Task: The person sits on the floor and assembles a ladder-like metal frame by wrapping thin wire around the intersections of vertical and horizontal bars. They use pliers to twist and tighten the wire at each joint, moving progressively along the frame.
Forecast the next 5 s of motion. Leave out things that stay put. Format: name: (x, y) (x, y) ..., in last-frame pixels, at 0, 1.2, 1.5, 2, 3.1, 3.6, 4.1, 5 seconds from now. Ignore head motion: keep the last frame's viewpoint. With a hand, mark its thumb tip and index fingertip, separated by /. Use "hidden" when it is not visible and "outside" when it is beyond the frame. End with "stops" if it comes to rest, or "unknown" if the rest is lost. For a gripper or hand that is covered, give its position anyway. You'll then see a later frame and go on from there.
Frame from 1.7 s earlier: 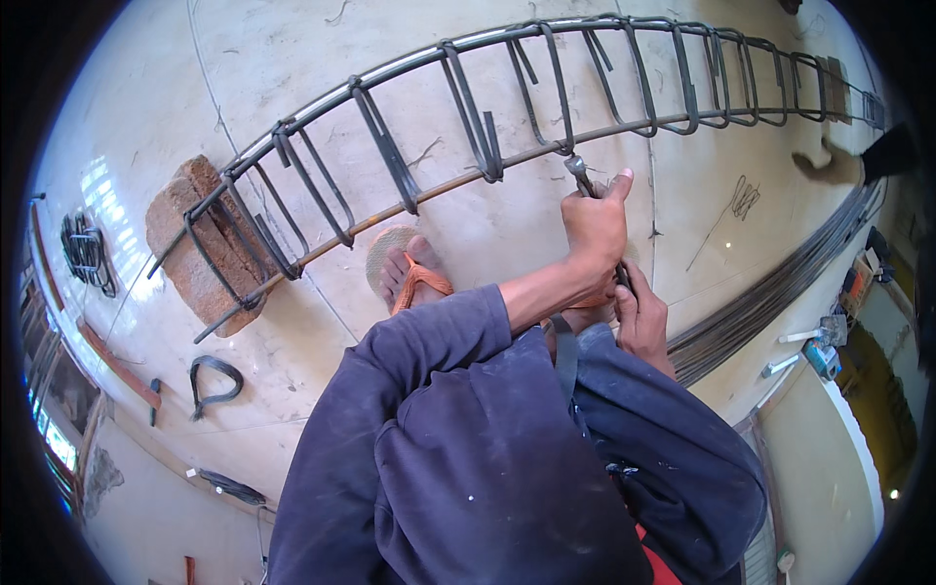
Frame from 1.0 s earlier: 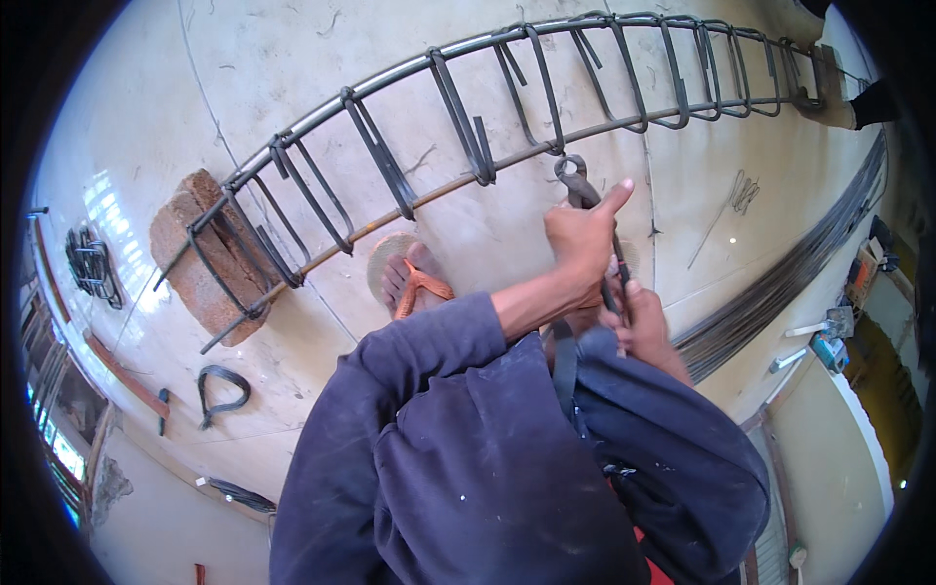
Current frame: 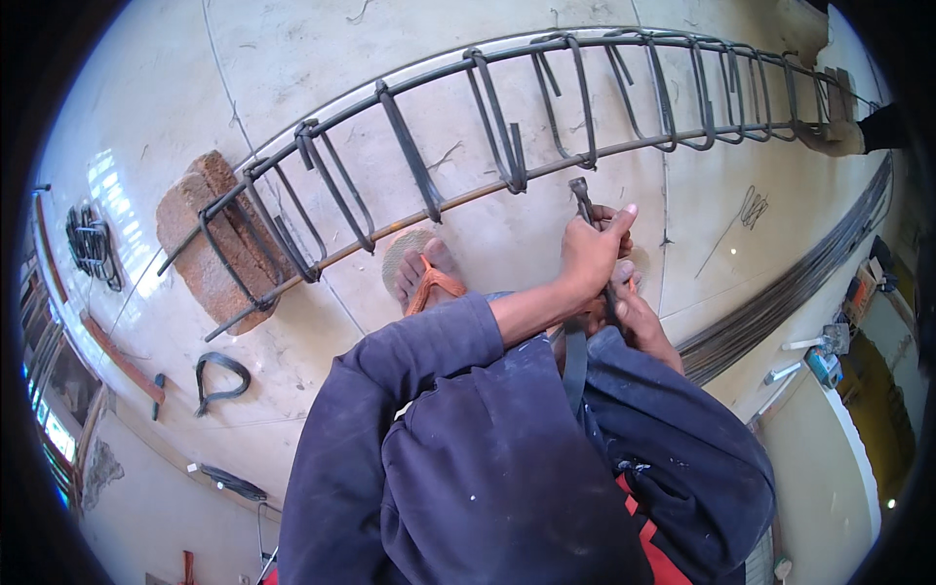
long-handled steel pincers: (595, 237) (742, 225) (734, 200) stops
looped bundle of thin tie wire: (750, 211) (750, 211) (750, 211) (750, 211) (677, 219) (686, 214) (698, 210) (694, 206)
left hand: (636, 212)/(619, 224) (589, 252)/(580, 236) (504, 228)/(500, 219) (492, 253)/(482, 243) (648, 126)/(625, 133) (634, 126)/(610, 127) (644, 164)/(641, 140) (626, 145)/(609, 139)
right hand: (621, 293)/(593, 294) (722, 256)/(721, 244) (728, 218)/(730, 213) (744, 219)/(744, 206) (674, 203)/(663, 191) (631, 154)/(620, 141) stops

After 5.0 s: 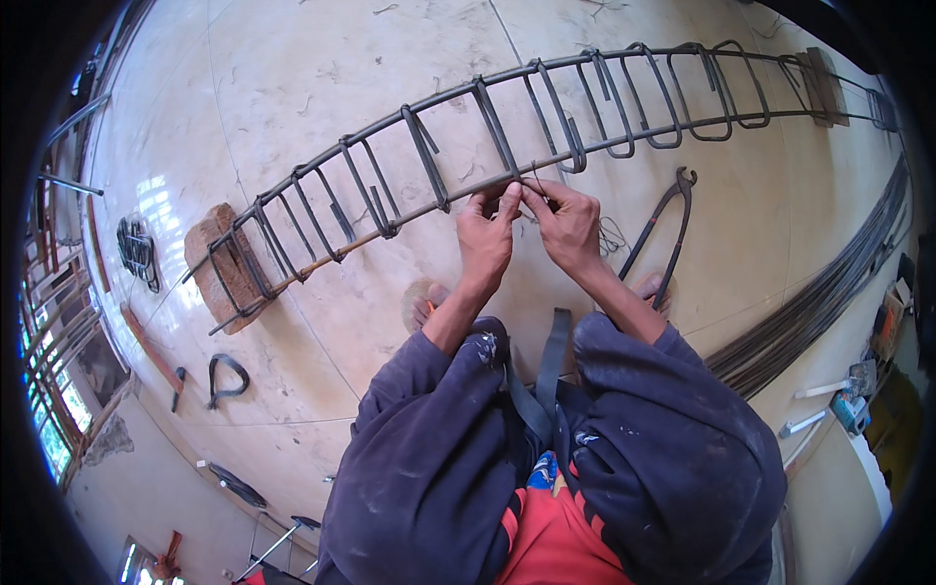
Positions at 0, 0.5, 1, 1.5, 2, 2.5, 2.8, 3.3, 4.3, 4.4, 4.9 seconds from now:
looped bundle of thin tie wire: (604, 234) (607, 233) (608, 234) (613, 236) (571, 233) (576, 234) (662, 272) (603, 262) (532, 219) stops
left hand: (514, 184)/(513, 182) (511, 184)/(510, 181) (509, 190)/(511, 190) (521, 186)/(516, 189) (525, 182)/(514, 184) (520, 182)/(512, 184) (518, 183)/(498, 202) (516, 189)/(493, 191) (519, 181)/(500, 173) stops
right hand: (526, 190)/(523, 180) (524, 189)/(521, 181) (523, 195)/(527, 179) (556, 193)/(544, 174) (567, 237)/(553, 223) (599, 250)/(580, 234) (585, 251)/(572, 238) (534, 214)/(527, 199) (542, 231)/(539, 216) stops

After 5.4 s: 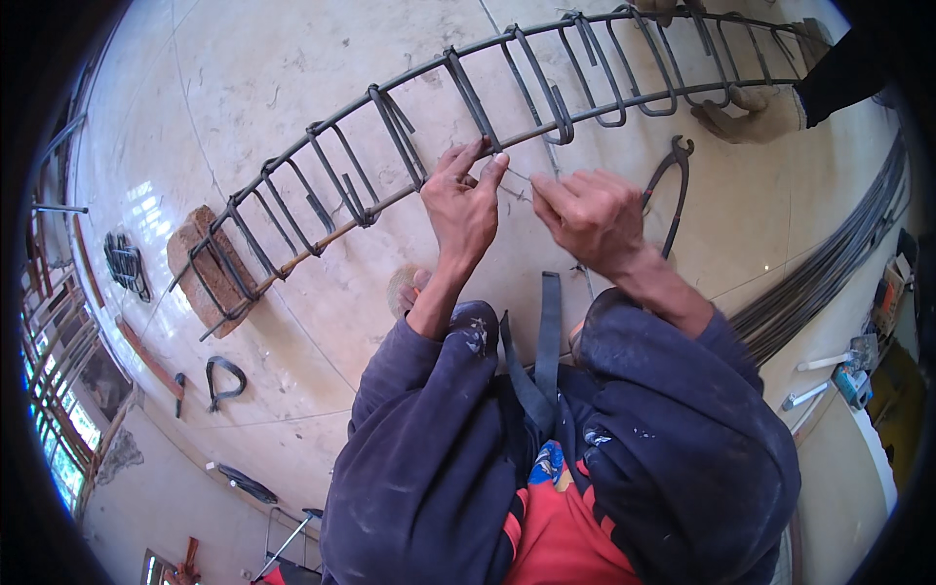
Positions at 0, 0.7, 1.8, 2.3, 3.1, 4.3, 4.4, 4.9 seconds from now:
looped bundle of thin tie wire: (526, 178) (621, 194) (507, 129) (555, 62) (479, 83) (482, 88) stops
right hand: (544, 194)/(551, 193) (537, 194)/(534, 182) (506, 106)/(509, 101) (520, 141)/(504, 108) (487, 68)/(475, 66) (527, 98)/(509, 65) (553, 87)/(530, 53) (515, 164)/(518, 128)

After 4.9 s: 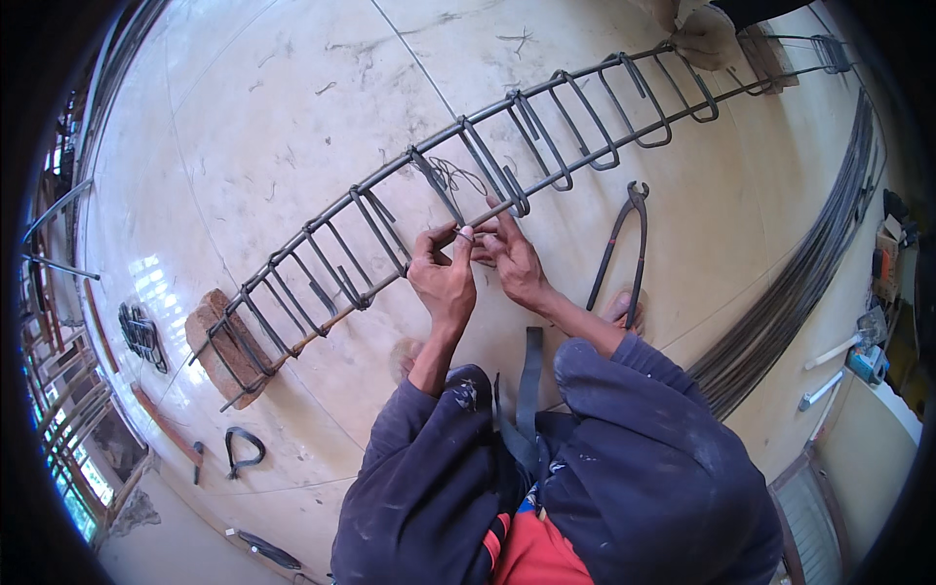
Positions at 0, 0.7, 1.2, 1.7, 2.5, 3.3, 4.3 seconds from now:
looped bundle of thin tie wire: (450, 175) (452, 182) (468, 193) (465, 189) (465, 190) (528, 238) (503, 294)
right hand: (488, 238)/(487, 204) (450, 208)/(448, 182) (484, 228)/(492, 225) (468, 212)/(466, 202) (454, 219)/(455, 209) (555, 260)/(550, 251) (498, 246)/(495, 220)

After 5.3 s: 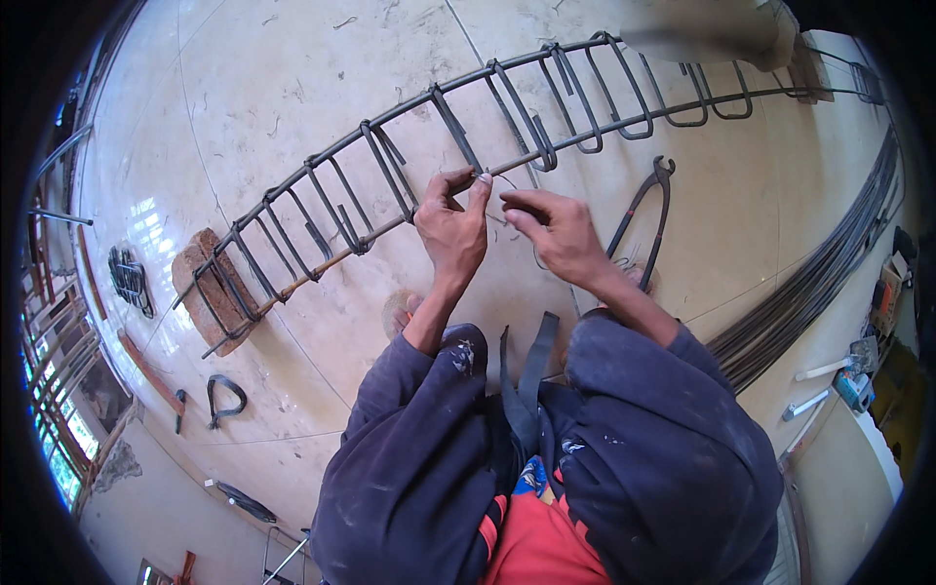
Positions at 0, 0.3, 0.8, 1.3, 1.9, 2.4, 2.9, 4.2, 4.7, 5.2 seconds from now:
looped bundle of thin tie wire: (573, 259) (604, 273) (608, 274) (607, 273) (600, 279) (598, 281) (565, 269) (536, 270) (542, 268) (548, 266)
left hand: (481, 178)/(467, 173) (482, 181)/(465, 175) (485, 189)/(468, 177) (485, 189)/(471, 177) (483, 199)/(471, 182) (485, 191)/(470, 179) (481, 190)/(467, 178) (477, 189)/(463, 182) (477, 192)/(463, 181) (497, 194)/(486, 181)
right hand: (513, 211)/(509, 192) (493, 194)/(483, 184) (495, 197)/(499, 161) (496, 192)/(484, 162) (495, 192)/(501, 166) (495, 195)/(503, 177) (504, 176)/(475, 183) (479, 174)/(469, 180) (487, 175)/(478, 178) (521, 176)/(504, 181)

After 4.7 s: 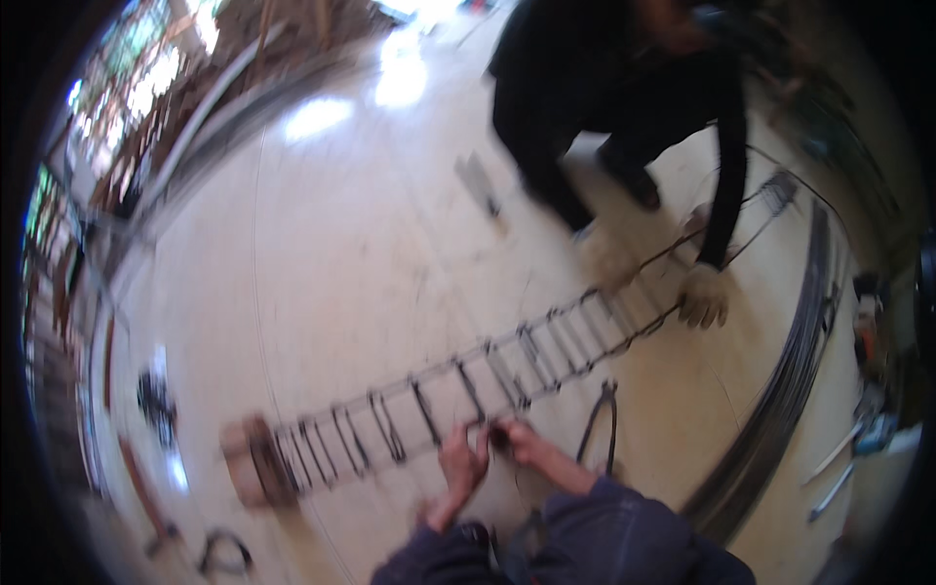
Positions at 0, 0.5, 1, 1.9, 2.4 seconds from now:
looped bundle of thin tie wire: (534, 481) (538, 478) (548, 483) (570, 484) (568, 488)
left hand: (487, 428)/(477, 421) (500, 429)/(493, 421) (499, 431)/(491, 421) (498, 431)/(495, 424) (497, 438)/(499, 428)
right hand: (491, 420)/(485, 422) (516, 418)/(504, 423) (504, 434)/(503, 418) (509, 442)/(508, 425) (516, 451)/(510, 437)

